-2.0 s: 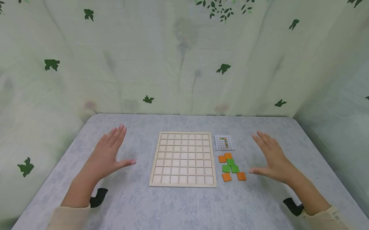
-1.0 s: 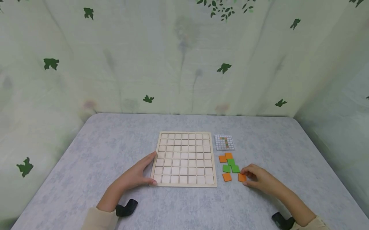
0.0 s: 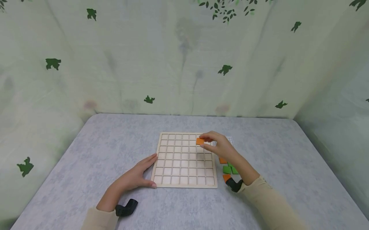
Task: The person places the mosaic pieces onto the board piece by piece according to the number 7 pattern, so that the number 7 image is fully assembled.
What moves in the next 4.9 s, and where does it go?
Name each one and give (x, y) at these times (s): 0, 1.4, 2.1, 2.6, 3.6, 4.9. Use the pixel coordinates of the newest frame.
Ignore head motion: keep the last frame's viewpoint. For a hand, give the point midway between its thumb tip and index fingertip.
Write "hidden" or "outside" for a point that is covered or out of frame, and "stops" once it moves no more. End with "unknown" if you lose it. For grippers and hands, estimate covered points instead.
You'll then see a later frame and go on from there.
orange square mosaic tile: (200, 141) (178, 143) stops
green square mosaic tile: (227, 170) (227, 170) (227, 170) (227, 170) (225, 166) (188, 142)
right hand: (195, 142) (173, 141) (208, 145) (221, 167) (218, 166) (181, 141)

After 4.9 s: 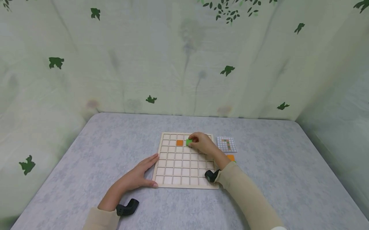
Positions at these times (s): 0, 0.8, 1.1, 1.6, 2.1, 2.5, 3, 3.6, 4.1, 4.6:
orange square mosaic tile: (225, 161) (225, 161) (225, 161) (225, 161) (225, 161) (222, 155) (202, 134) (195, 143) stops
right hand: (182, 142) (181, 141) (188, 136) (213, 150) (217, 162) (214, 155) (195, 134) (188, 141) (187, 142) (200, 137)

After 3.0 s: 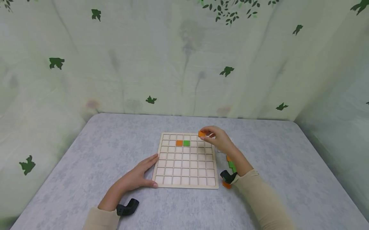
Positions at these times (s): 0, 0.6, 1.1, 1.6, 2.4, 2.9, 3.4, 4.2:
orange square mosaic tile: (202, 134) (194, 143) stops
green square mosaic tile: (235, 171) (235, 171) (235, 171) (235, 171) (236, 171) (237, 173) (225, 157) (194, 146)
right hand: (195, 134) (188, 142) (187, 142) (200, 137) (227, 170) (231, 174) (219, 156) (188, 146)

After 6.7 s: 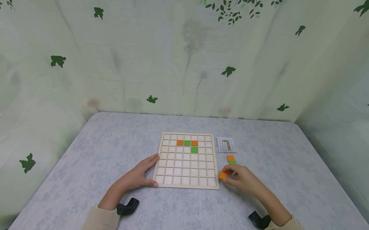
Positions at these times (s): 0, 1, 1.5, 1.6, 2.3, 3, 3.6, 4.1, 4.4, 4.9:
orange square mosaic tile: (223, 176) (194, 156) stops
green square mosaic tile: (232, 163) (232, 163) (232, 163) (232, 163) (232, 163) (232, 166) (210, 158) (197, 164) stops
right hand: (216, 176) (189, 155) (191, 153) (193, 152) (222, 161) (226, 167) (204, 159) (191, 163) (188, 164) (201, 157)

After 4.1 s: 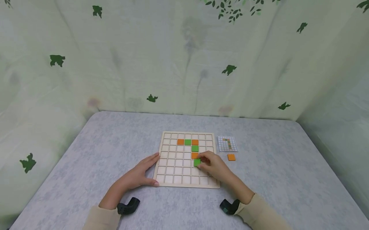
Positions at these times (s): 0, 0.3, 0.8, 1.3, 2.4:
right hand: (191, 162) (189, 164) (202, 157) (222, 156) unknown

